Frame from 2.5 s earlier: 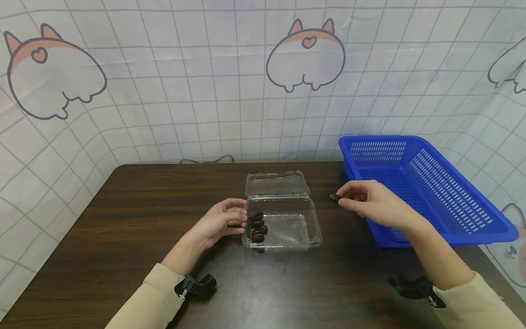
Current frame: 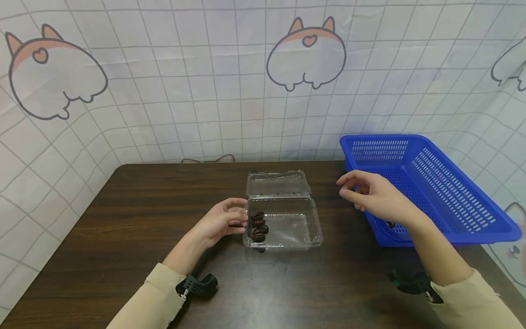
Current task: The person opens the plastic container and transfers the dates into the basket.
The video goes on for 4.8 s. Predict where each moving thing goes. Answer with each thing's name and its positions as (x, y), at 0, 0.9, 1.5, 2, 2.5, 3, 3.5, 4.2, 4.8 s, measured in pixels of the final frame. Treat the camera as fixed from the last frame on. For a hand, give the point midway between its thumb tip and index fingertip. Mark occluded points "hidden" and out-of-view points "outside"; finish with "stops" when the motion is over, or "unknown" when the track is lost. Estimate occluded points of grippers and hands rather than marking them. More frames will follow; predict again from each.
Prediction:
right hand: (334, 188) (293, 209) (275, 216) (267, 226) (265, 225) (265, 226) (264, 227) (261, 226) (264, 221)

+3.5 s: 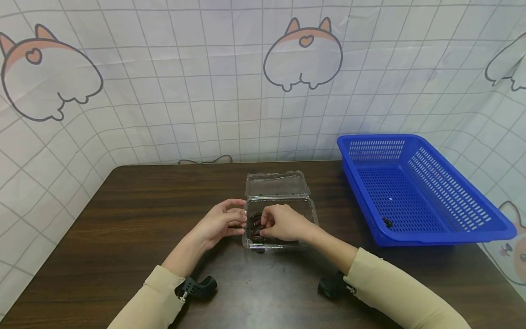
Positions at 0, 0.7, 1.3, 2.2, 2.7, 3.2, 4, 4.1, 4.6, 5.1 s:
dark brown date: (258, 231) (257, 229) (260, 225) (283, 208) (300, 200) (325, 189) (362, 184) (364, 184) (378, 186) (378, 206)
right hand: (262, 227) (259, 227) (262, 221) (284, 206) (301, 199) (324, 189) (361, 181) (363, 181) (377, 181) (378, 183)

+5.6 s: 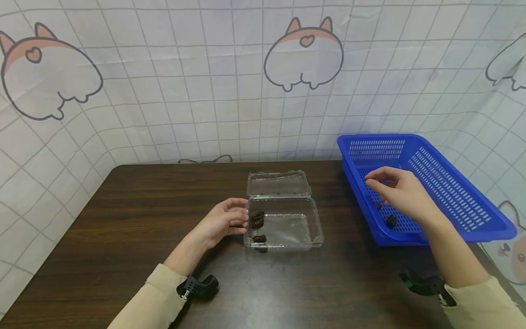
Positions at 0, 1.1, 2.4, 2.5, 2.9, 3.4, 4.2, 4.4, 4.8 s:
dark brown date: (257, 223) (257, 223) (257, 223) (257, 223) (257, 225) (257, 231) (257, 235) (258, 235) (262, 220)
right hand: (361, 180) (301, 202) (264, 219) (262, 220) (261, 221) (258, 224) (257, 231) (259, 230) (263, 218)

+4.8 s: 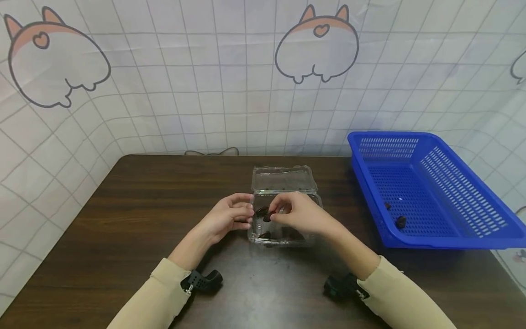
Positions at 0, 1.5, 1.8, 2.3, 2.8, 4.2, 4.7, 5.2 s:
dark brown date: (268, 217) (386, 160) (405, 159) (406, 171) hidden (397, 211) stops
right hand: (269, 214) (383, 162) (403, 158) (402, 169) (397, 176) (289, 198) (270, 206) (262, 208)

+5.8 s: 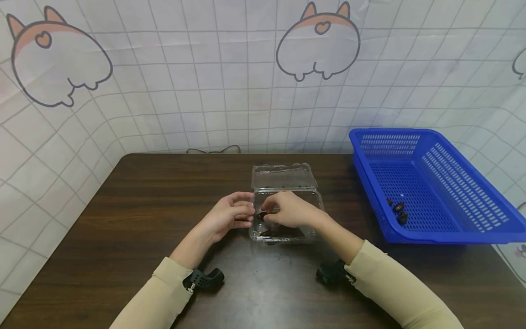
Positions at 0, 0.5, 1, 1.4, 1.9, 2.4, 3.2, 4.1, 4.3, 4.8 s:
dark brown date: (262, 216) (262, 222) (262, 225) (264, 221) (272, 214) (280, 210) (309, 198) (351, 192) (361, 191) (384, 185)
right hand: (262, 212) (263, 219) (264, 222) (265, 219) (272, 214) (280, 210) (308, 200) (348, 192) (358, 192) (381, 187)

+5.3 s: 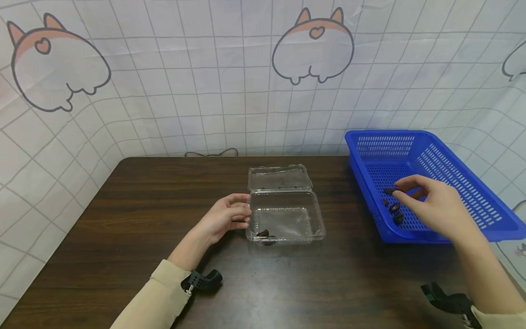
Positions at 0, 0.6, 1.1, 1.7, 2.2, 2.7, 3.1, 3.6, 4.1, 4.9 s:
dark brown date: (390, 191) hidden hidden (394, 214) (394, 214) (394, 214) (394, 214) (394, 214) (394, 214) hidden
dark brown date: (263, 234) (263, 234) (263, 234) (263, 234) (263, 234) (263, 234) (262, 234) (265, 227) (275, 220) (312, 200)
right hand: (388, 190) (365, 189) (319, 198) (288, 210) (272, 222) (264, 231) (263, 232) (268, 225) (277, 218) (313, 201)

